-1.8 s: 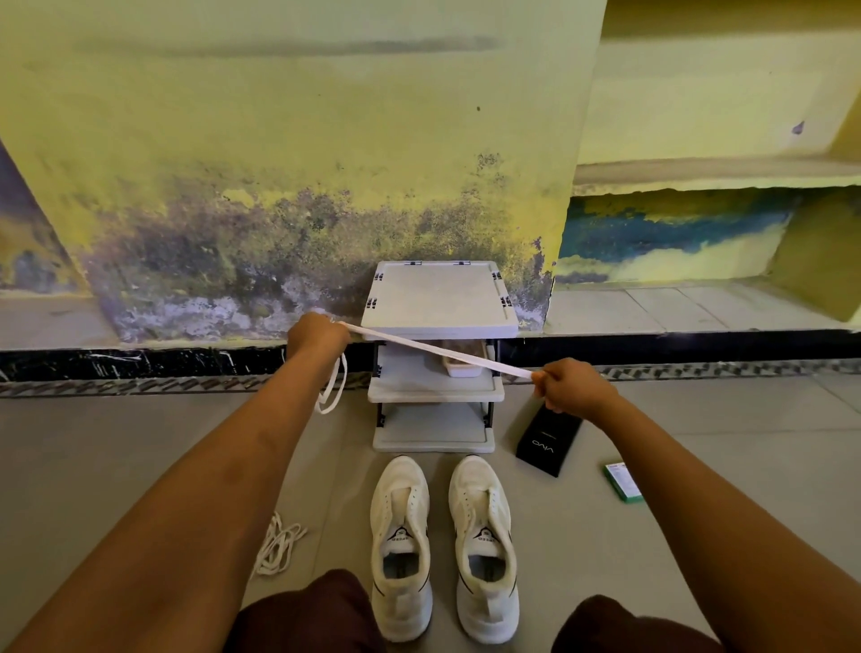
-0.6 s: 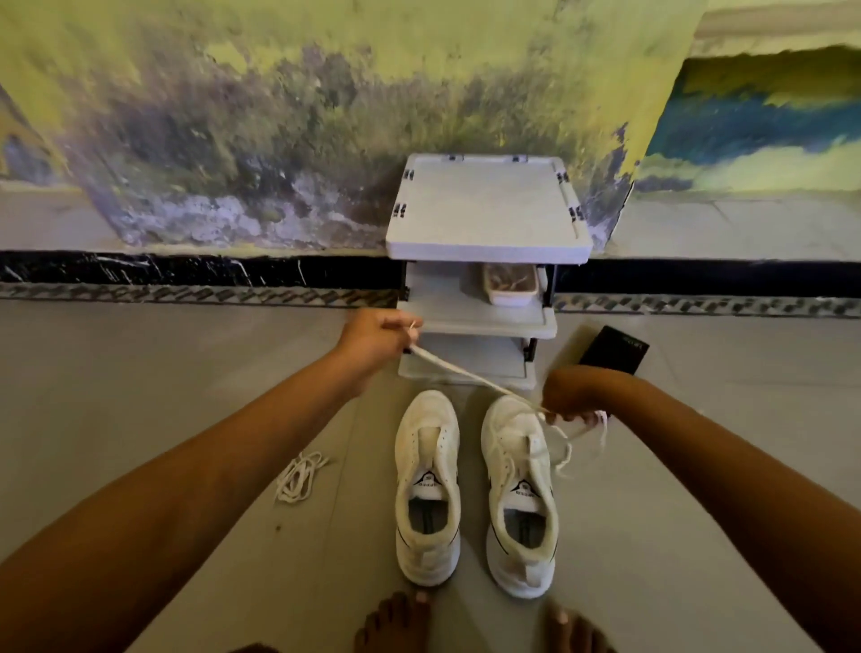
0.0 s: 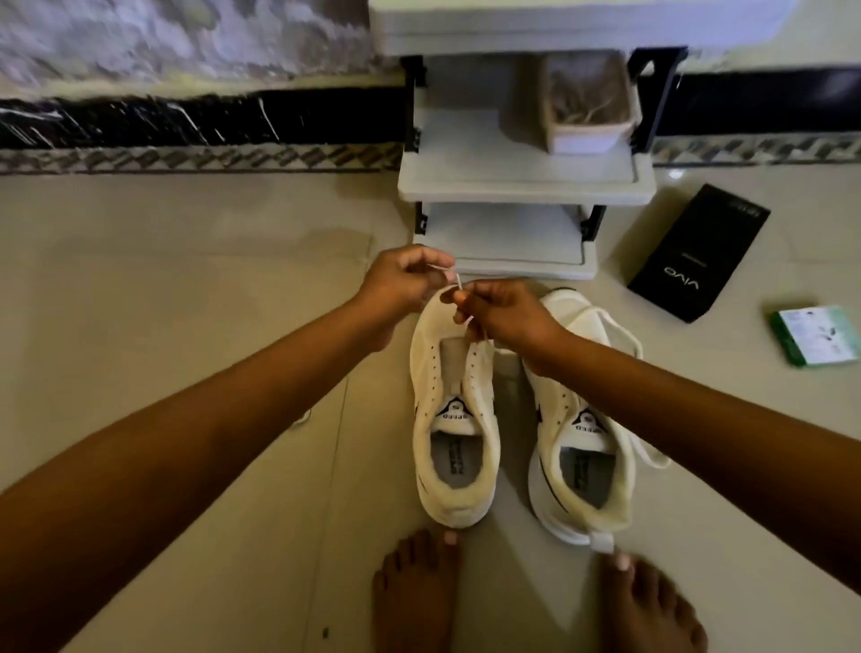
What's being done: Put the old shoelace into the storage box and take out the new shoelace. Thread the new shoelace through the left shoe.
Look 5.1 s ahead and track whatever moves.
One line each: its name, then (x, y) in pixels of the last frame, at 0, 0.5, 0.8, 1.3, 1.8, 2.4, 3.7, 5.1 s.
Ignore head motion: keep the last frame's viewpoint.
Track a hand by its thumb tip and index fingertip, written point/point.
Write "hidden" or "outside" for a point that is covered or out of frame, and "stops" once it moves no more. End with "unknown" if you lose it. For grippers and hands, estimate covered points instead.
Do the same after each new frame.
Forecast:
white shoelace: (592, 316) (600, 362) (603, 365) (601, 366) (601, 365) (597, 362) (399, 303) (423, 311)
left hand: (451, 271)/(452, 263) (424, 346)/(433, 351) (415, 353)/(431, 346) (422, 350)/(434, 346) (417, 352)/(433, 341) (432, 359)/(435, 349) (424, 436)/(417, 442) (415, 282)/(430, 302)
right hand: (458, 293)/(446, 304) (448, 342)/(448, 344) (446, 342)/(447, 346) (444, 339)/(448, 344) (441, 352)/(444, 350) (448, 348)/(441, 345) (453, 377)/(463, 317) (488, 267)/(498, 301)

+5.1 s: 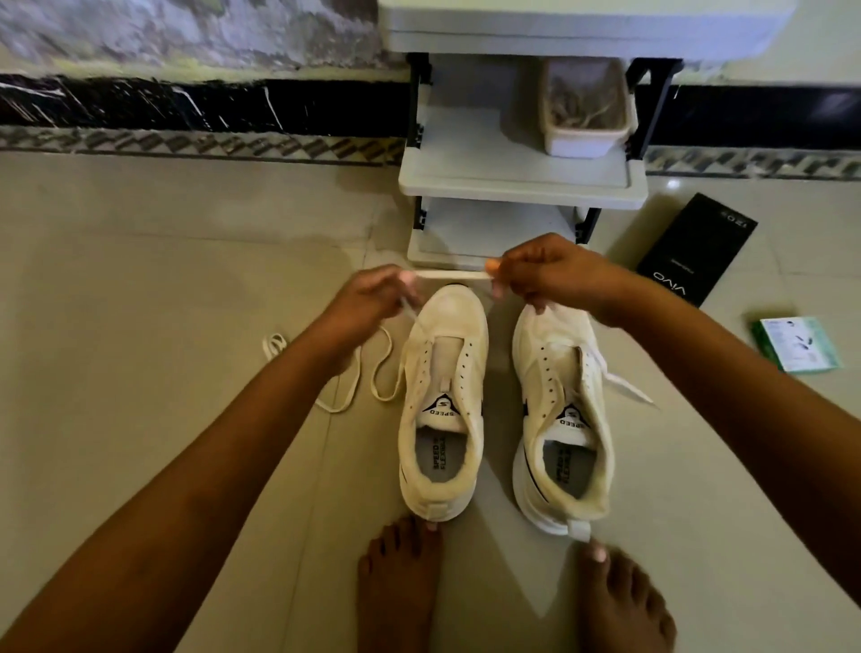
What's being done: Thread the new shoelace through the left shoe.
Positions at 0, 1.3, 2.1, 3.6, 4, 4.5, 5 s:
white shoelace: (417, 303) (383, 366) (381, 366) (352, 353) (352, 350) (349, 348) (480, 314)
left hand: (411, 275)/(425, 295) (407, 322)/(426, 323) (398, 321)/(404, 273) (442, 337)/(449, 335) (447, 343)/(456, 342) (451, 347)/(459, 338) (445, 363)/(439, 306)
right hand: (482, 263)/(490, 297) (427, 342)/(413, 324) (461, 324)/(458, 307) (465, 342)/(461, 331) (465, 342)/(464, 326) (458, 329)/(463, 329) (525, 155)/(512, 170)

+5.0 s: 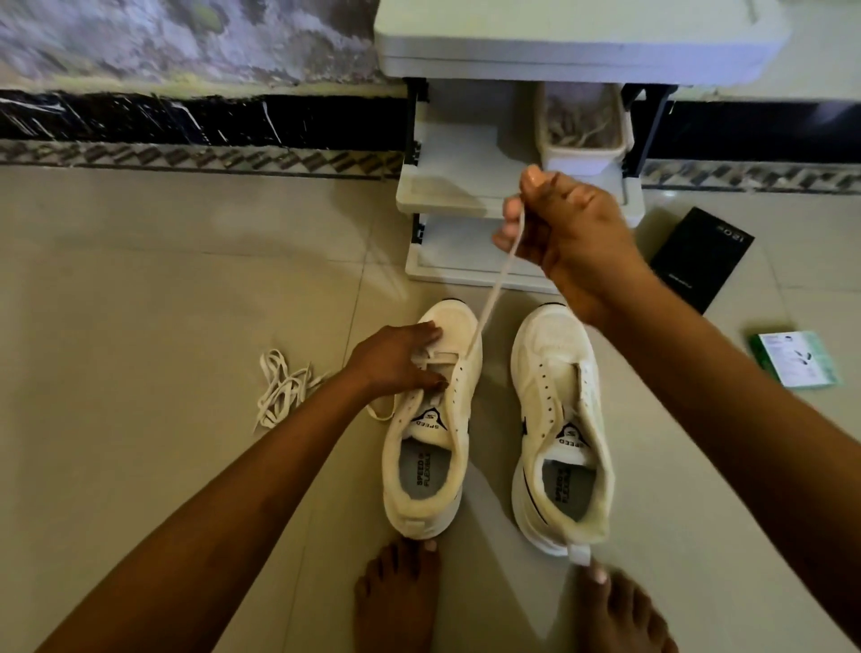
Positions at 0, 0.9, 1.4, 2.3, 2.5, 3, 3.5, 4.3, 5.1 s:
white shoelace: (478, 337) (447, 356) (444, 358) (400, 347) (395, 363) (395, 364) (396, 363) (383, 369) (393, 366)
white shoelace: (282, 388) (282, 388) (282, 388) (282, 388) (282, 388) (264, 362) (290, 372) (296, 367) (298, 376)
left hand: (443, 380)/(437, 322) (447, 377)/(438, 320) (445, 378)/(439, 320) (399, 314)/(408, 319) (352, 320)/(358, 317) (313, 377)/(320, 368) (307, 323)/(315, 314) (287, 348)/(294, 350) (317, 346)/(317, 344)
right hand: (522, 179)/(509, 195) (464, 355)/(470, 343) (454, 354)/(469, 358) (494, 295)/(491, 308) (483, 301)/(484, 308) (491, 321)/(479, 293) (507, 242)/(484, 227) (464, 241)/(447, 247) (436, 250)/(417, 258)

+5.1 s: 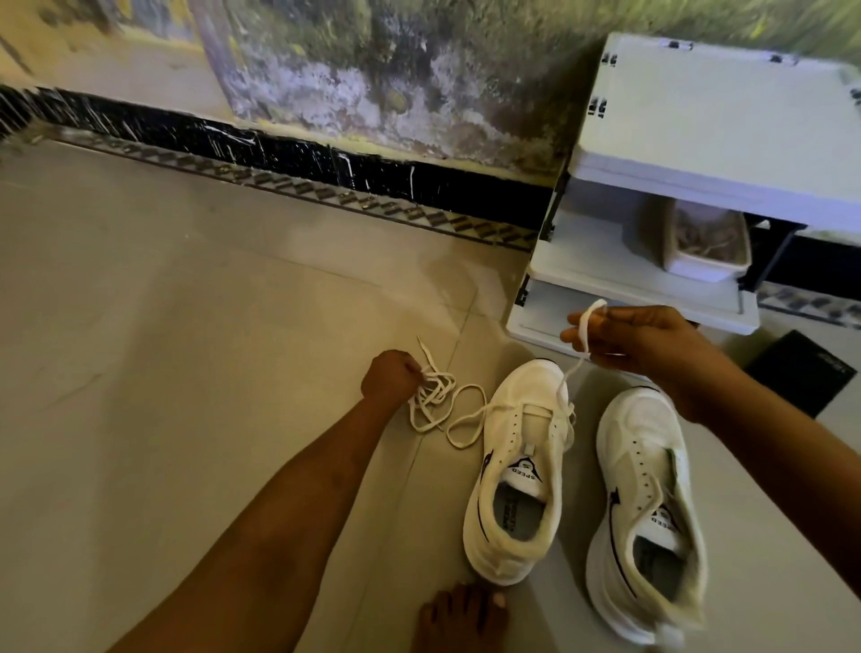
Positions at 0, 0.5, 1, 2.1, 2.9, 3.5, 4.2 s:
white shoelace: (500, 408) (552, 425) outside outside outside (626, 379) (520, 390)
left hand: (419, 375)/(418, 373) (506, 210)/(513, 217) unknown
right hand: (587, 316)/(566, 319) (723, 254)/(695, 271) unknown

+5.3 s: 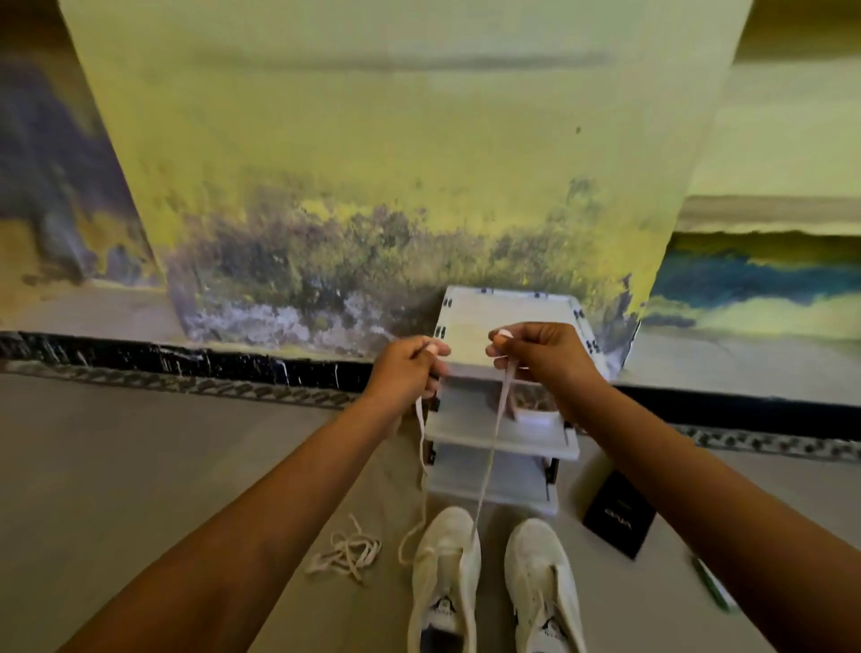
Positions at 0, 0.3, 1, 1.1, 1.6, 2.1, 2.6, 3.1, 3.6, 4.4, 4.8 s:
white shoelace: (478, 518) (484, 500) (478, 491) (479, 493) (509, 491) (499, 394) (488, 371) (489, 374) (494, 544) (466, 556) (465, 558)
white left sneaker: (444, 602) (444, 602) (444, 602) (444, 602) (444, 602) (444, 602) (444, 602) (444, 602) (444, 602) (457, 586) (466, 587)
left hand: (429, 345)/(449, 354) (454, 322)/(474, 330) (482, 339)/(480, 344) (484, 339)/(481, 344) (478, 317)/(478, 334) (465, 134)/(488, 145) (496, 132)/(506, 126) (483, 133)/(492, 127) (471, 355)/(469, 362) (451, 545)/(451, 536) (457, 553)/(455, 554)
right hand: (498, 335)/(489, 339) (509, 317)/(498, 323) (536, 281)/(518, 285) (536, 289)/(509, 277) (534, 256)/(518, 271) (527, 190)/(523, 201) (509, 175)/(501, 178) (507, 178)/(495, 190) (510, 374)/(513, 384) (453, 578)/(471, 537) (454, 586)/(467, 540)

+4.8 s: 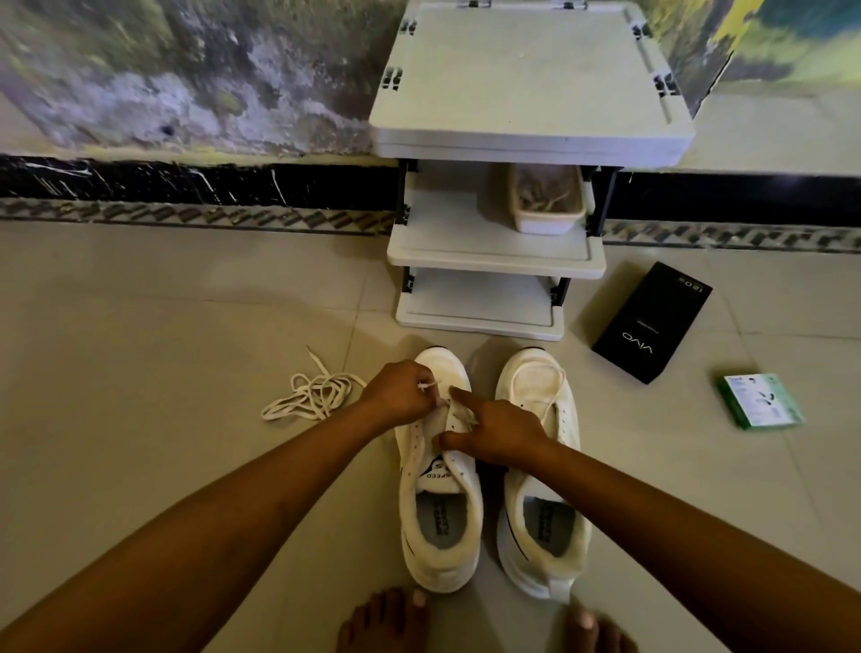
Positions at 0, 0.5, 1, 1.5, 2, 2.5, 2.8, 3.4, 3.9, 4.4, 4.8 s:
white shoelace: (447, 401) (444, 398) (435, 405) (491, 247) outside outside (450, 222) (395, 463) (409, 437) (402, 427) (392, 429)
white left sneaker: (437, 467) (431, 467) (409, 613) (409, 613) (409, 613) (409, 613) (409, 613) (409, 613) (409, 613) (409, 613) (435, 461)
left hand: (438, 396)/(436, 396) (433, 412)/(423, 378) (391, 323)/(408, 337) outside unknown
right hand: (432, 434)/(451, 380) (475, 377)/(477, 384) (509, 287)/(491, 297) outside unknown

